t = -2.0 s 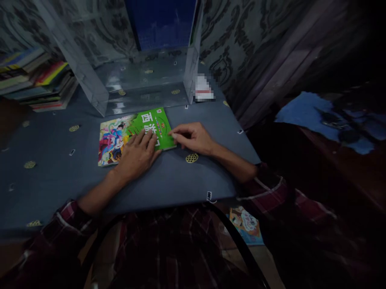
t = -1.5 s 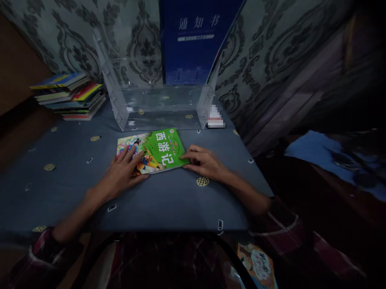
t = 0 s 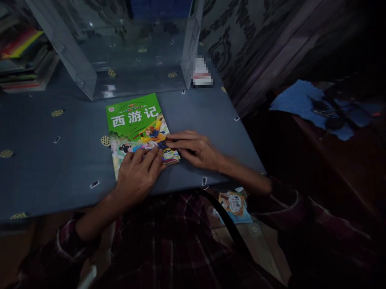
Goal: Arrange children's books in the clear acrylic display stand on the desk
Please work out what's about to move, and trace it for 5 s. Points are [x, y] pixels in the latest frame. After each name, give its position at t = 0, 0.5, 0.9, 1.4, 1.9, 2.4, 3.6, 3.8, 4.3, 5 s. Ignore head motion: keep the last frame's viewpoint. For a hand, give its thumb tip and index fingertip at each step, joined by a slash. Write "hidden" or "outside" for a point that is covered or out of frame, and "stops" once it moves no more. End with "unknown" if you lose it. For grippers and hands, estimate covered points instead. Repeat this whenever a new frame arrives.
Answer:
left hand: [161, 163]/[164, 152] [163, 163]/[161, 151] [161, 165]/[159, 152] [156, 171]/[162, 159] [151, 179]/[158, 164] [120, 188]/[119, 171] [163, 123]/[164, 112] [164, 116]/[163, 105] [124, 118]/[124, 109] [124, 118]/[124, 110]
right hand: [177, 148]/[163, 147] [176, 155]/[164, 150] [181, 155]/[164, 153] [181, 168]/[163, 166] [174, 175]/[158, 171] [130, 201]/[124, 172] [161, 187]/[154, 168] [162, 187]/[154, 168] [133, 155]/[133, 147] [147, 114]/[144, 102]

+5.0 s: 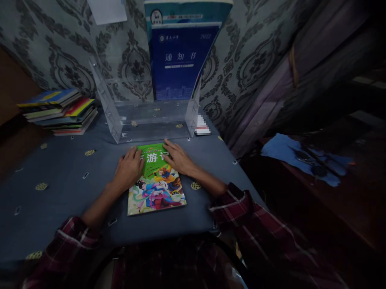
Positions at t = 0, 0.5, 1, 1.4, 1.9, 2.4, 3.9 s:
green Journey to the West book: [155, 177] [155, 177] [155, 177] [155, 177] [155, 177] [154, 176] [166, 150]
left hand: [142, 159]/[142, 152] [168, 157]/[171, 149] [172, 170]/[175, 160] [178, 190]/[181, 181] [176, 208]/[184, 201] [141, 174]/[136, 160] [147, 138]/[146, 142]
right hand: [161, 156]/[158, 146] [170, 151]/[163, 140] [170, 150]/[161, 141] [165, 149]/[159, 143] [172, 175]/[164, 164] [165, 181]/[167, 162] [191, 152]/[185, 147]

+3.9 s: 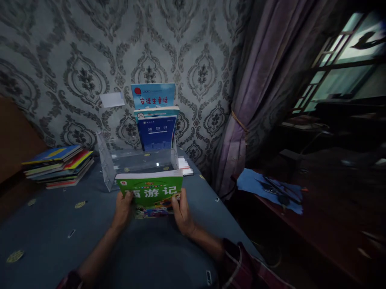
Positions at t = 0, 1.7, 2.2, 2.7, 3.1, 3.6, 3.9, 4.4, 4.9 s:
green Journey to the West book: [151, 196] [158, 117] [157, 121] [157, 123] [157, 127] stops
left hand: [136, 186]/[136, 189] [140, 129]/[140, 116] [143, 133]/[142, 119] unknown

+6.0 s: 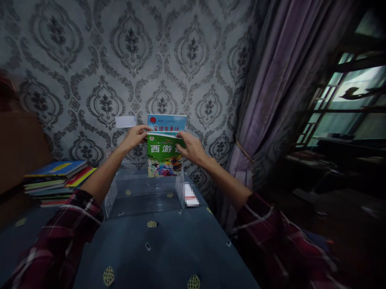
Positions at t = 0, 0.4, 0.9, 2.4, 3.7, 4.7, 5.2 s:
teal carp picture book: hidden [172, 134] [172, 134] [175, 135] [169, 134] [145, 148] [123, 128]
left hand: [149, 134]/[152, 132] [152, 135]/[151, 133] [153, 136]/[150, 137] [153, 139]/[150, 141] [154, 141]/[151, 146] [146, 130]/[142, 139] [94, 107]/[96, 118]

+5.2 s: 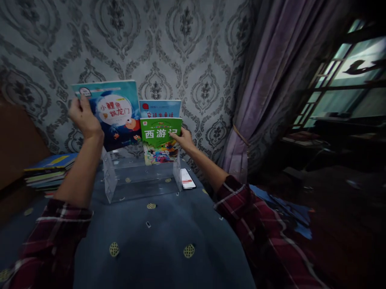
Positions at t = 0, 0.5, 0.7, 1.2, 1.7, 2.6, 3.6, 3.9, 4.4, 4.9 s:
green Journey to the West book: [161, 141] [161, 141] [164, 142] [162, 158] [162, 158] [162, 158] hidden hidden hidden hidden
teal carp picture book: [113, 115] [121, 121] [123, 123] [146, 121] [156, 126] [159, 134] [161, 140] stops
right hand: [168, 132]/[171, 129] [173, 131]/[181, 124] [174, 128]/[180, 122] [163, 137]/[160, 135] [168, 139]/[172, 139] [172, 146]/[174, 144] [177, 143]/[173, 138] [177, 143]/[173, 139] [177, 144]/[173, 139] [176, 150]/[176, 139]

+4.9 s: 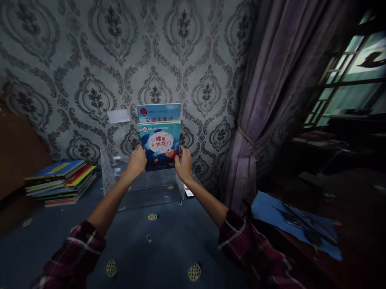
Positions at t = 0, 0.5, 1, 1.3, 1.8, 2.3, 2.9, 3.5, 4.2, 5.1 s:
left hand: [143, 150]/[144, 151] [143, 150]/[143, 150] [143, 150]/[143, 150] [143, 151]/[144, 149] [140, 153]/[143, 150] [142, 155]/[146, 149] [124, 181]/[127, 171] [70, 182]/[67, 176] [73, 174]/[67, 173] [71, 173]/[62, 174]
right hand: [177, 156]/[177, 144] [176, 158]/[176, 149] [179, 156]/[178, 145] [180, 159]/[178, 147] [182, 162]/[180, 150] [176, 154]/[177, 139] [172, 198]/[167, 184] [159, 240]/[149, 239] stops

